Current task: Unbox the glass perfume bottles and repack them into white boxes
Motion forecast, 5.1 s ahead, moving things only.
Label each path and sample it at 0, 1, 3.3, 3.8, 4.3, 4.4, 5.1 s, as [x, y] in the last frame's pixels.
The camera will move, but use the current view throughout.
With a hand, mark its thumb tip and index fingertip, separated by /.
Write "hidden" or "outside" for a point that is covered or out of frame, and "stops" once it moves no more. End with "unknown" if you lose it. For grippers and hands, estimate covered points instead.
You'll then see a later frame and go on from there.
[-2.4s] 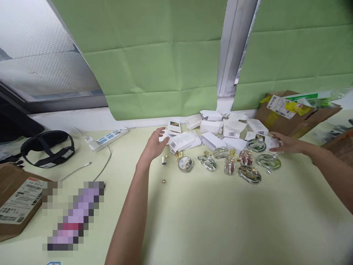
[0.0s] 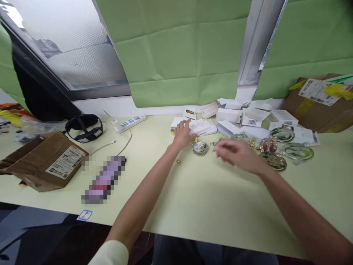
white perfume box with green and white flower picture: [197, 127] [228, 137] [186, 130] stops
white perfume box with yellow flower picture: [303, 135] [303, 135] hidden [210, 145] [204, 148] [204, 148] [216, 140]
left hand: [194, 137]/[191, 122] [199, 143]/[216, 147] [194, 145]/[193, 135] [211, 160]/[214, 150] [200, 145]/[207, 142] [198, 143]/[207, 142] [212, 161]/[204, 137]
right hand: [217, 149]/[217, 154] [229, 146]/[229, 141] unknown

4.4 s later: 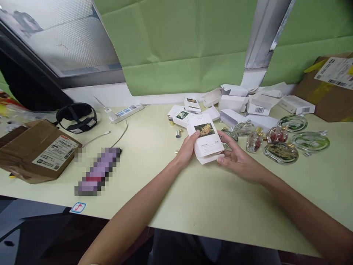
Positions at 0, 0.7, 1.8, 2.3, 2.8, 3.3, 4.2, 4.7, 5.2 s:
white perfume box with yellow flower picture: [206, 136] [221, 126] stops
left hand: [199, 131]/[209, 130] [215, 151]/[207, 124] [217, 153]/[213, 132] [218, 154]/[212, 132] [219, 154]/[213, 135] [219, 153]/[213, 134] [219, 154]/[212, 134] [219, 151]/[213, 136] [217, 149]/[211, 134]
right hand: [219, 159]/[217, 132] [228, 150]/[225, 129] [230, 155]/[225, 130] [232, 153]/[225, 129] [232, 152]/[226, 136] [233, 150]/[225, 134] [233, 149]/[225, 133] [233, 149]/[224, 133] [231, 150]/[223, 133]

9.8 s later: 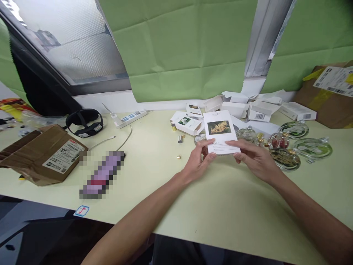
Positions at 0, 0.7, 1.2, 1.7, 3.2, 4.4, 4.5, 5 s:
white perfume box with yellow flower picture: [221, 132] [221, 132] [217, 135] [210, 142] [207, 153] stops
left hand: [214, 155]/[213, 141] [214, 155]/[214, 141] [216, 154]/[209, 132] [204, 140]/[193, 125] [200, 148]/[194, 128] [213, 156]/[200, 130] [221, 162]/[201, 130] [219, 158]/[198, 126]
right hand: [232, 154]/[225, 142] [233, 154]/[225, 142] [228, 159]/[220, 147] [225, 165]/[215, 156] [237, 146]/[236, 136] [230, 148]/[235, 135] [230, 148]/[233, 135] [232, 147]/[233, 137]

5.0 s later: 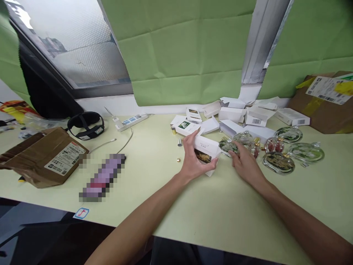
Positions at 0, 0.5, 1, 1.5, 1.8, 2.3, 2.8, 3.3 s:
white perfume box with yellow flower picture: [206, 155] [173, 127] [164, 133] stops
left hand: [217, 161]/[198, 131] [181, 133]/[155, 118] [166, 132]/[148, 123] [174, 133]/[151, 123] [171, 134]/[151, 122] [167, 136]/[151, 124] [162, 138]/[151, 128] [163, 138]/[152, 127]
right hand: [230, 151]/[231, 141] [231, 151]/[230, 142] [230, 153]/[227, 144] [229, 154]/[226, 145] [228, 154]/[225, 145] [227, 154]/[225, 145] [226, 156]/[225, 144] [257, 136]/[250, 137]

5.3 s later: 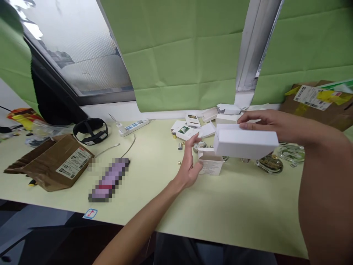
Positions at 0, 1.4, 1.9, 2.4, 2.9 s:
plain white inner box: [245, 141] [264, 134] [247, 112] [238, 117] [227, 115]
left hand: [204, 159]/[198, 134] [276, 172]/[272, 142] [241, 142]/[242, 94] [222, 135]/[224, 120] [219, 120]/[228, 113]

